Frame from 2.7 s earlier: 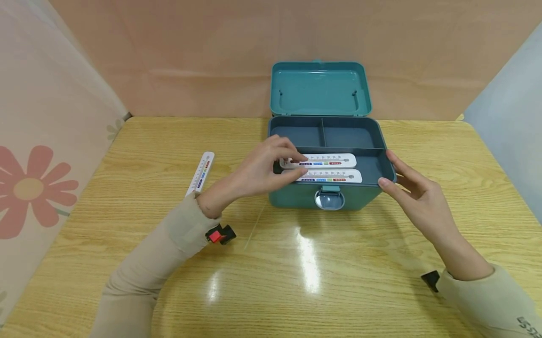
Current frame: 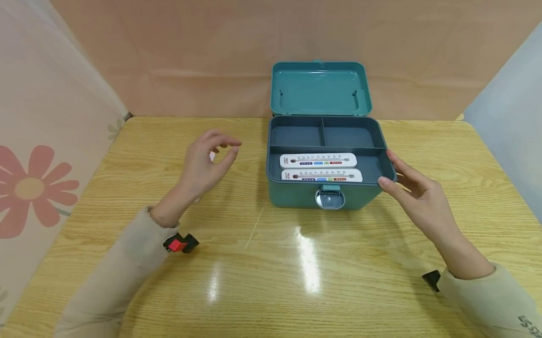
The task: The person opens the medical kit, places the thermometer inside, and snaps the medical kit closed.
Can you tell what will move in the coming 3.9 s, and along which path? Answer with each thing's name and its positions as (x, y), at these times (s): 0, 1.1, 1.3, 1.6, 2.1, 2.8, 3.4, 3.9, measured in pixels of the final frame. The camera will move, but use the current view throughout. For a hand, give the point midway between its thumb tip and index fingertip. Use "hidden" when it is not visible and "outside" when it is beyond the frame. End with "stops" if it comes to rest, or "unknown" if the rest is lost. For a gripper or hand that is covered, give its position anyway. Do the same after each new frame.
left hand: (241, 146) (221, 164) (220, 166) (217, 168) (215, 171) (208, 174) (203, 179) (200, 184)

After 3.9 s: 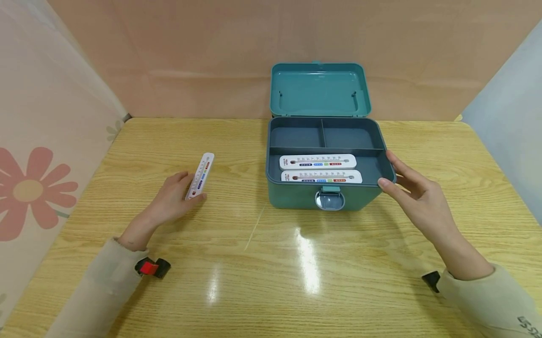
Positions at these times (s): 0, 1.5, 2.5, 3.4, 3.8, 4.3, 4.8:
white thermometer: (200, 177) (209, 181) (214, 186) (224, 188) stops
left hand: (200, 185) (200, 191) (201, 192) (212, 193) (216, 195) stops

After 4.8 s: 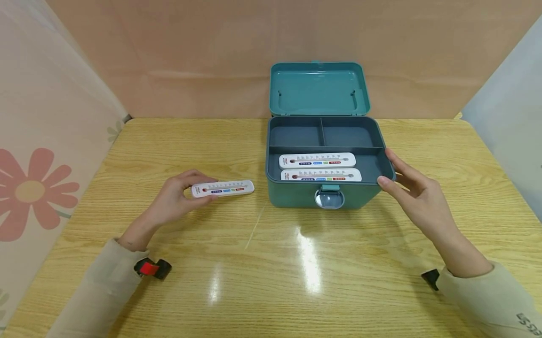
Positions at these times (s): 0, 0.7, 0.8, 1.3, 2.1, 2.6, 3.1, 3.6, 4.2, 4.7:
white thermometer: (223, 189) (224, 185) (224, 183) (222, 176) (219, 163) (221, 150) (230, 148) (243, 149) (263, 150) hidden
left hand: (217, 192) (217, 189) (217, 188) (213, 181) (210, 167) (211, 154) (220, 152) (233, 152) (253, 153) unknown

